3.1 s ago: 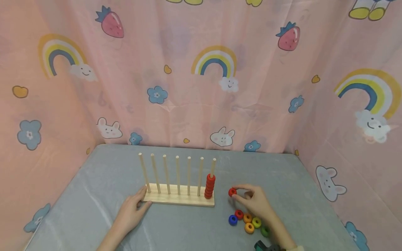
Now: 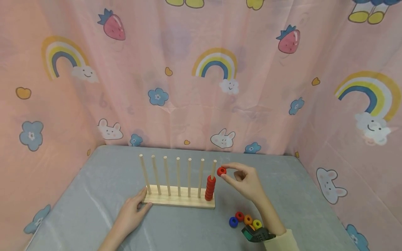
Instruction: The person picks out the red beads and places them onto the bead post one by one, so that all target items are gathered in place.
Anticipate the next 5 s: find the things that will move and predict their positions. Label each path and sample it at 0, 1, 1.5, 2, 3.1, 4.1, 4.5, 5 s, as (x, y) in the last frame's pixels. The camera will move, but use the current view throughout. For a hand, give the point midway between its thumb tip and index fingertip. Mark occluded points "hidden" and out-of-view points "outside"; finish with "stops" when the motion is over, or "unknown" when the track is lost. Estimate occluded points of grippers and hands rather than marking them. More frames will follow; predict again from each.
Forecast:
red wooden bead: (222, 172) (221, 167) (221, 164) (221, 161) (217, 158) (215, 161) stops
right hand: (226, 171) (226, 167) (226, 164) (227, 161) (222, 158) (220, 161) stops

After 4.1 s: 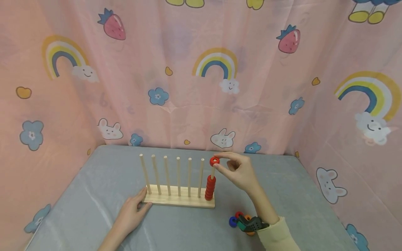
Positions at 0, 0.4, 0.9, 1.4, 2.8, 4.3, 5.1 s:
red wooden bead: (215, 161) (214, 162) (215, 162) (215, 162) (212, 176) stops
right hand: (220, 161) (219, 162) (220, 162) (220, 162) (221, 163) (249, 201) (244, 214)

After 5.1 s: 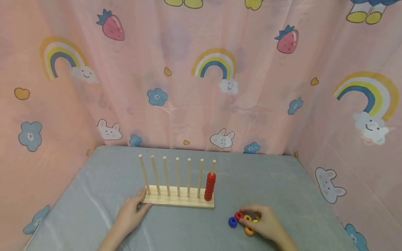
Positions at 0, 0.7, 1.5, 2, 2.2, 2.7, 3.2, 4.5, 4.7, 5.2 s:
red wooden bead: (239, 216) (239, 216) (241, 210) (243, 209) (244, 204) (245, 199) (241, 193) (226, 176) (224, 174) (222, 170)
right hand: (244, 214) (242, 215) (246, 209) (247, 207) (248, 203) (249, 198) (245, 193) (232, 177) (229, 174) (227, 170)

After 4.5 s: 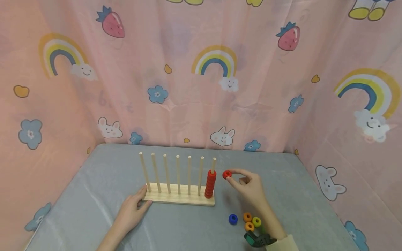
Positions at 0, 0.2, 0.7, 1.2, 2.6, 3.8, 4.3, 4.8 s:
red wooden bead: (227, 174) (225, 172) (223, 168) (222, 165) (221, 156) (214, 160) (214, 160) (213, 170)
right hand: (232, 175) (230, 172) (227, 168) (227, 165) (226, 156) (219, 160) stops

